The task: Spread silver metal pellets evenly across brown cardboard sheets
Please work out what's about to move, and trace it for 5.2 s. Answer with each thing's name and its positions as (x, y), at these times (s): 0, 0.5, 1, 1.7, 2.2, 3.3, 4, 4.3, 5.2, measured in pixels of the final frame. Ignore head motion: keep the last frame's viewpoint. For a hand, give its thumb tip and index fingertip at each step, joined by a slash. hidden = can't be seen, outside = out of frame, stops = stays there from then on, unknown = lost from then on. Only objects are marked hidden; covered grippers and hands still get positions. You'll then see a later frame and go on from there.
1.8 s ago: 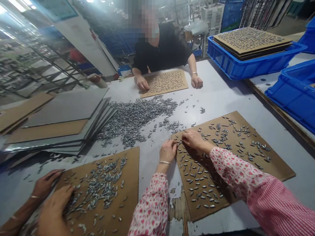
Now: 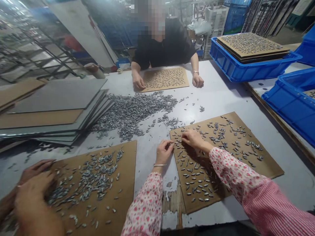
left hand: (173, 144)/(174, 143) (177, 148)/(178, 149) (176, 154)/(176, 155) (179, 155)/(180, 156) (172, 154)/(173, 153) (173, 147)/(174, 147) (179, 146)/(180, 146) (178, 145)/(180, 145) (186, 149)/(185, 150)
right hand: (182, 139)/(183, 139) (183, 143)/(184, 142) (184, 146)/(185, 146) (182, 146)/(182, 146) (188, 140)/(188, 141) (188, 138)/(189, 136) (183, 141)/(184, 141) (186, 135)/(187, 136) (194, 139)/(194, 140)

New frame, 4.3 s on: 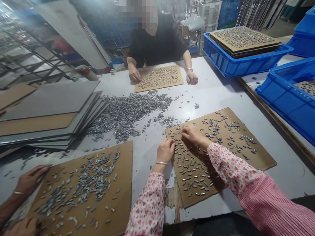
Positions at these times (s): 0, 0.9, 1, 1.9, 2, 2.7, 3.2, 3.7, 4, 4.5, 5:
left hand: (174, 143)/(176, 143) (181, 146)/(182, 147) (182, 147)/(181, 148) (189, 149)/(188, 150) (190, 149)/(190, 149) (197, 146)/(195, 148) (197, 148)/(196, 149) (197, 151)/(196, 153) (192, 146)/(192, 146) (196, 145)/(195, 146) (194, 144)/(193, 145)
right hand: (181, 133)/(182, 134) (190, 137)/(190, 138) (190, 141)/(190, 141) (199, 145)/(200, 145) (199, 148)/(200, 147) (203, 146)/(203, 146) (201, 145)/(202, 145) (201, 148)/(201, 148) (198, 145)/(198, 146) (199, 143)/(199, 143) (203, 146)/(202, 147)

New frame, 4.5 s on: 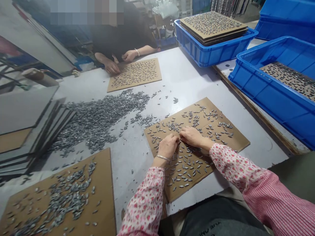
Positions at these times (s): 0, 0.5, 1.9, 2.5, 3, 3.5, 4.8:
left hand: (178, 141)/(178, 142) (176, 140)/(175, 142) (197, 150)/(195, 150) (196, 149)/(196, 152) (196, 148)/(195, 147) (199, 147)/(196, 150) (203, 155)/(202, 156)
right hand: (181, 138)/(182, 138) (184, 141)/(183, 141) (204, 149)/(204, 148) (205, 147)/(205, 147) (208, 144)/(208, 144) (215, 146)/(213, 146) (217, 157)/(218, 156)

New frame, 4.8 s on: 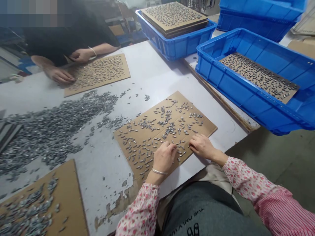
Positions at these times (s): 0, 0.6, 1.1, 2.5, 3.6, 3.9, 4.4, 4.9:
left hand: (176, 148)/(176, 149) (175, 152)/(175, 151) (179, 160)/(179, 161) (171, 150)/(172, 150) (171, 153)/(171, 155) (165, 152)/(167, 152) (163, 149)/(164, 151) (164, 148)/(164, 148)
right hand: (190, 147)/(191, 146) (190, 143)/(190, 143) (188, 146)/(188, 146) (182, 145)/(183, 145) (175, 146)/(176, 146) (172, 146)/(175, 147) (168, 142)/(169, 143) (168, 144)/(169, 143)

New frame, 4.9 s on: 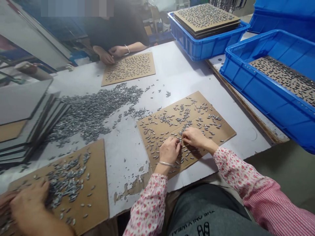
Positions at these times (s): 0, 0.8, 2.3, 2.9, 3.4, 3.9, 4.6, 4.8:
left hand: (179, 143)/(178, 143) (173, 140)/(174, 140) (166, 144)/(167, 144) (174, 145)/(174, 146) (169, 142)/(170, 142) (167, 136)/(168, 136) (175, 136)/(176, 136) (176, 137)/(177, 137)
right hand: (183, 140)/(184, 140) (182, 137)/(182, 137) (179, 137)/(180, 137) (178, 141)/(179, 142) (178, 134)/(179, 134) (177, 134)/(178, 135) (177, 133)/(179, 133) (181, 129)/(181, 130)

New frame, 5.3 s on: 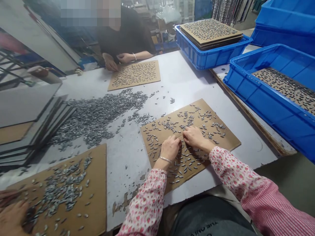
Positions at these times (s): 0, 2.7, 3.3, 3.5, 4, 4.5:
brown cardboard sheet with silver pellets: (188, 142) (187, 149) (181, 151) stops
left hand: (180, 143)/(179, 144) (142, 174)/(145, 170) (147, 169)/(148, 166) (168, 167)/(169, 167) (180, 152)/(180, 153) (182, 154)/(182, 156)
right hand: (184, 138)/(185, 138) (237, 152)/(236, 149) (227, 149)/(224, 145) (197, 157)/(197, 157) (189, 155)/(190, 156) (188, 150)/(189, 151)

